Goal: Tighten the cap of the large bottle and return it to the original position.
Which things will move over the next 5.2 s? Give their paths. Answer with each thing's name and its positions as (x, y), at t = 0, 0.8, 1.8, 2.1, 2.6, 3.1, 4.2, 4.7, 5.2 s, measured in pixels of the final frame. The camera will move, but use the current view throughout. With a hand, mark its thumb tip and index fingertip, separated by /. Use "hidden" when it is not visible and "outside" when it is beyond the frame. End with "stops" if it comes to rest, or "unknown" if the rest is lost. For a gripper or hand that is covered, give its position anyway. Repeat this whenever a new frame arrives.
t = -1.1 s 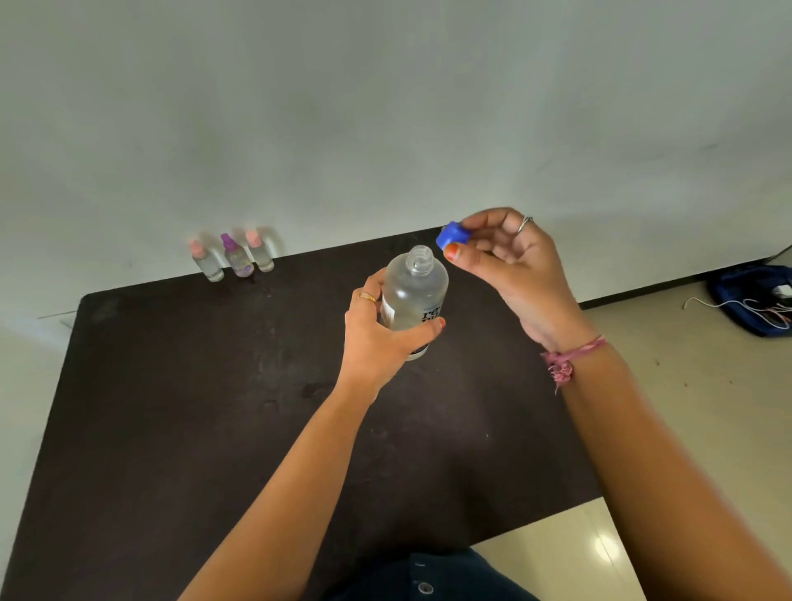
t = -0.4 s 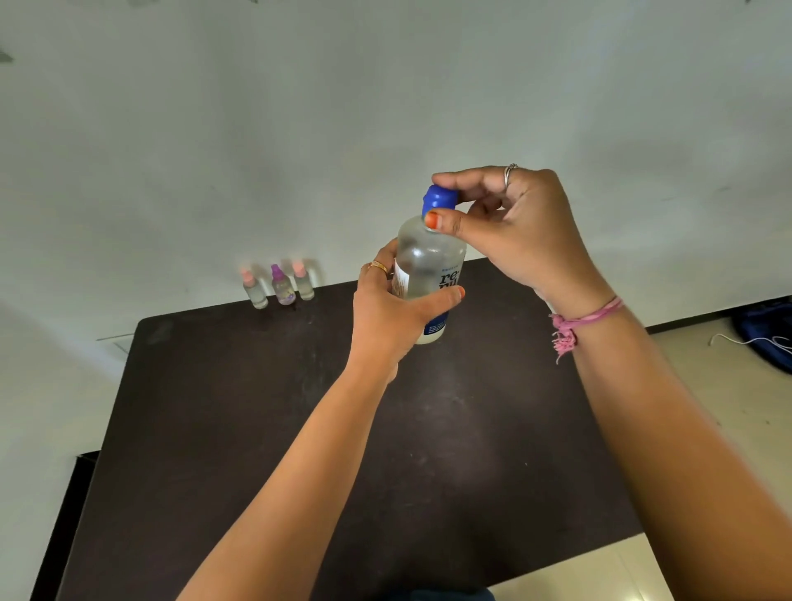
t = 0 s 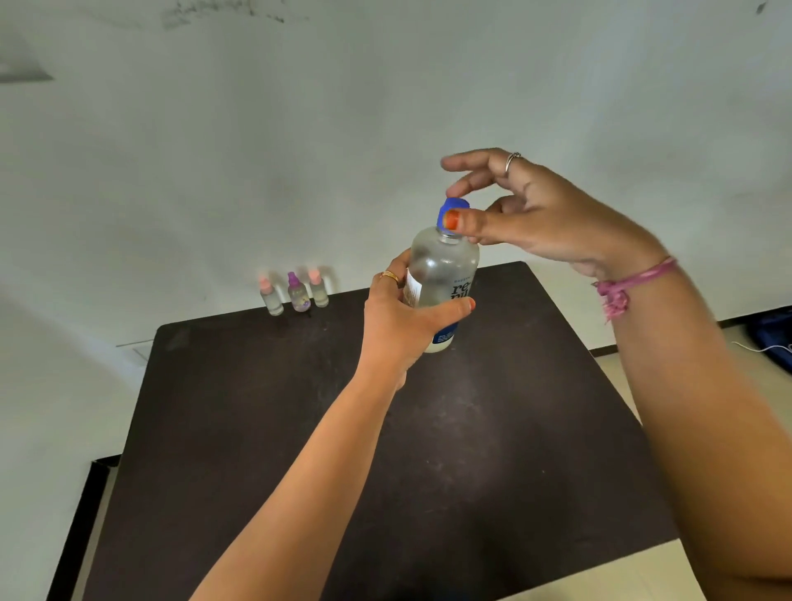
large clear plastic bottle: (439, 285) (425, 295) (421, 296) (424, 295) (426, 295) (434, 281) (467, 285) (471, 284) (469, 279)
blue bottle cap: (453, 213) (432, 226) (434, 234) (435, 235) (442, 239) (455, 227) (478, 249) (476, 256) (474, 255)
left hand: (470, 300)/(423, 252) (456, 307)/(410, 258) (463, 308)/(409, 264) (461, 309)/(407, 264) (467, 306)/(412, 265) (472, 300)/(413, 255) (481, 300)/(444, 269) (463, 303)/(444, 275) (399, 306)/(400, 302)
right hand: (445, 222)/(438, 180) (430, 237)/(421, 209) (402, 243)/(444, 222) (430, 247)/(422, 212) (415, 251)/(447, 233) (435, 237)/(448, 216) (456, 308)/(480, 278) (460, 293)/(482, 272) (462, 287)/(477, 270)

